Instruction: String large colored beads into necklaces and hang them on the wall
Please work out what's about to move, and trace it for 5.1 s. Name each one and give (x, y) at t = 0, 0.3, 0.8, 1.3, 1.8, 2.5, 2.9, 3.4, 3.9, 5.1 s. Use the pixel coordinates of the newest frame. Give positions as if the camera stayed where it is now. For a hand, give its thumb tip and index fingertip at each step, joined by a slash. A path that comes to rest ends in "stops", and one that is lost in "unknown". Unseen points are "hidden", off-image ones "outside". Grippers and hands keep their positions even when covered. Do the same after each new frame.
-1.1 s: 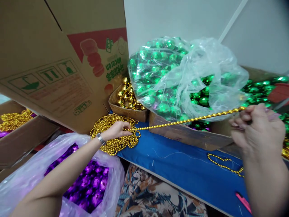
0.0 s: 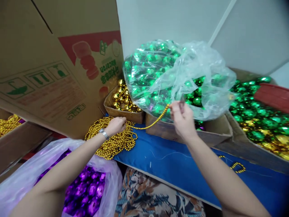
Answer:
small thread snips: (182, 101) (140, 110) (135, 115) (131, 120) (133, 118) hidden hidden (134, 120) (129, 124) hidden
long gold bead strand: (145, 128) (128, 128) (122, 129) (121, 131) (121, 131) (111, 124) (108, 120) (118, 132) (118, 136) hidden
left hand: (124, 125)/(125, 125) (127, 118)/(127, 118) (130, 120)/(129, 120) (130, 123)/(128, 120) (130, 123)/(130, 121) (115, 104)/(113, 105) (101, 96)/(99, 97) (127, 116)/(125, 118) (129, 123)/(126, 126) unknown
right hand: (175, 103)/(170, 109) (140, 115)/(140, 117) (138, 126)/(138, 126) (132, 122)/(131, 120) (133, 121)/(132, 121) (134, 118)/(132, 117) (136, 124)/(135, 124) (134, 122)/(132, 120) (125, 127)/(124, 127) (127, 145)/(126, 142)

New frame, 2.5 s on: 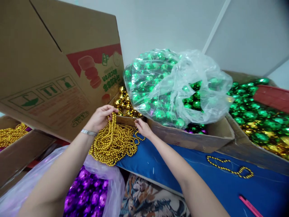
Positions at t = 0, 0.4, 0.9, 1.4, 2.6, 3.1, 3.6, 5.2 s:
small thread snips: hidden hidden (135, 125) (131, 130) hidden hidden (160, 155) (202, 166)
long gold bead strand: (113, 130) (110, 126) (120, 138) (120, 142) hidden (119, 141) (137, 138) (137, 138)
left hand: (116, 111)/(115, 112) (104, 105)/(102, 106) (128, 122)/(127, 124) (130, 129)/(128, 131) unknown
right hand: (135, 123)/(134, 123) (138, 129)/(136, 130) (135, 128)/(134, 126) (127, 132)/(126, 132) (129, 150)/(128, 147) (153, 144)/(150, 144) (166, 158)/(161, 153) (202, 169)/(199, 164)

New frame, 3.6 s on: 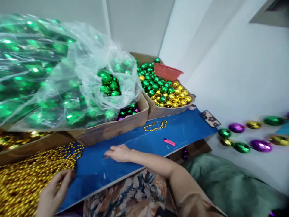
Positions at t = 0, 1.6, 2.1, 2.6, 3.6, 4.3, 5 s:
small thread snips: (107, 156) (145, 139) (152, 135) hidden hidden (188, 151) (186, 144)
short gold bead strand on string: (156, 126) (156, 126) (156, 126) (162, 124) (161, 127) (160, 128) (167, 128)
left hand: (73, 172)/(74, 171) (94, 172)/(96, 168) (94, 173)/(98, 168) (127, 141)/(124, 141) (188, 142)/(185, 146) (189, 145)/(187, 149) (180, 137)/(177, 138)
right hand: (113, 155)/(108, 154) (145, 141)/(143, 139) (155, 134)/(151, 132) (172, 110)/(170, 112) unknown

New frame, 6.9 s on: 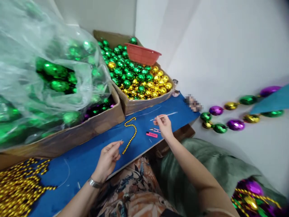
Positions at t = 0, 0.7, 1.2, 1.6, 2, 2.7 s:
short gold bead strand on string: (131, 133) (125, 126) stops
long thin needle: (164, 116) (128, 146) (131, 149) (131, 150) (131, 151) (127, 150)
left hand: (121, 143)/(122, 143) (109, 145)/(111, 142) (110, 145)/(112, 142) (111, 145)/(112, 142) (111, 145)/(113, 142) (109, 140)/(111, 143)
right hand: (157, 117)/(157, 118) (120, 144)/(118, 143) (120, 145)/(118, 145) (120, 145)/(118, 145) (119, 145)/(117, 146) (118, 146)/(115, 147)

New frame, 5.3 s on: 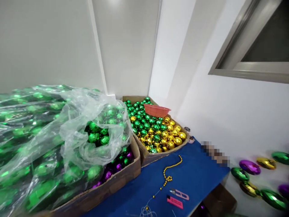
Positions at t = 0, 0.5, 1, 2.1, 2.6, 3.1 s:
clear plastic bag of large green beads: (61, 145) (61, 145) (61, 145) (16, 134) (32, 127) (12, 129)

